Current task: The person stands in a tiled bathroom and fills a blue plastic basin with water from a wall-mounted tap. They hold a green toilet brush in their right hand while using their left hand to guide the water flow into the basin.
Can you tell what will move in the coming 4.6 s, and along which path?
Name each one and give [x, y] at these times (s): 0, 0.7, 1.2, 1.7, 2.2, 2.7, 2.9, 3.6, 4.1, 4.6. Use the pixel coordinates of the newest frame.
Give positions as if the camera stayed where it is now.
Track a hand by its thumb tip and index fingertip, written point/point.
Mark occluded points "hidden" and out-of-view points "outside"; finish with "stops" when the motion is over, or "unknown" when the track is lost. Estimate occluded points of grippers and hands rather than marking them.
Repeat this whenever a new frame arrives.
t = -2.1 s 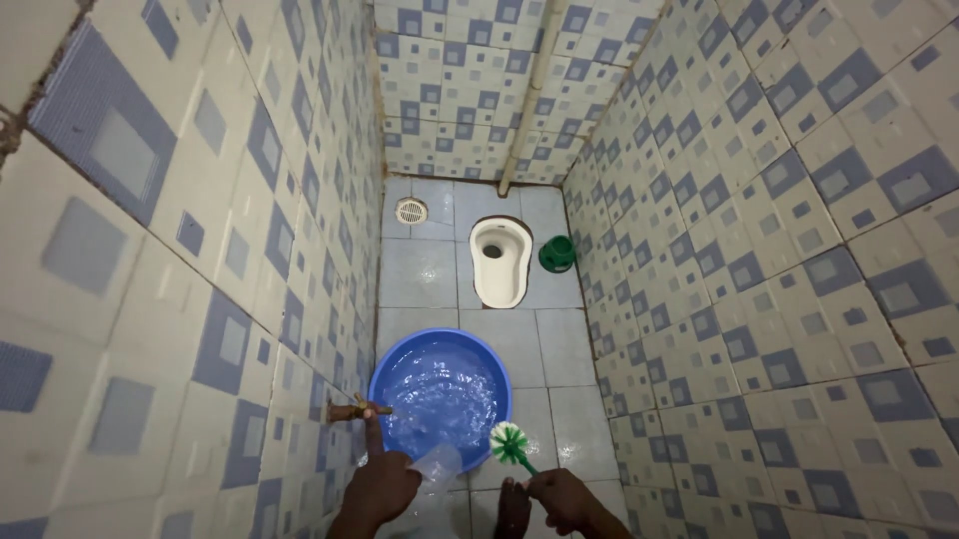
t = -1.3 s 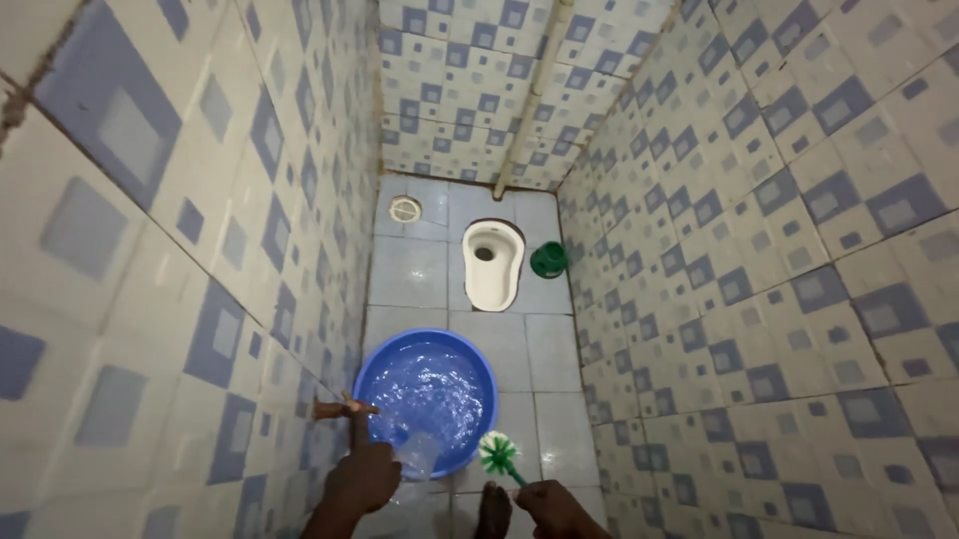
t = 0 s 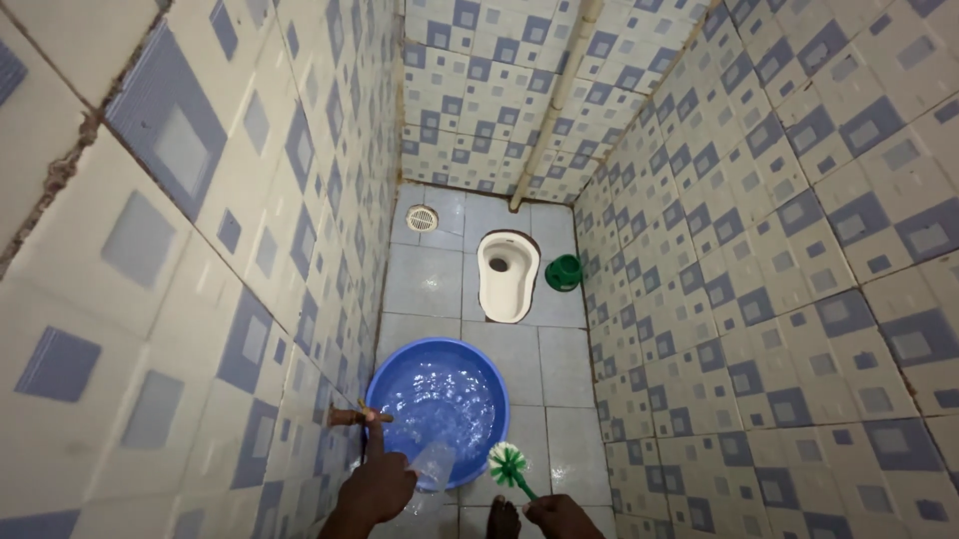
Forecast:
green and white toilet brush: [512, 470] [514, 466] [516, 467] [518, 465] [520, 450] [514, 464] stops
right hand: [524, 508]/[533, 522] [524, 501]/[540, 519] [527, 503]/[541, 518] [530, 500]/[531, 513] [534, 495]/[533, 502] [529, 508]/[525, 504] [528, 504]/[526, 505] stops

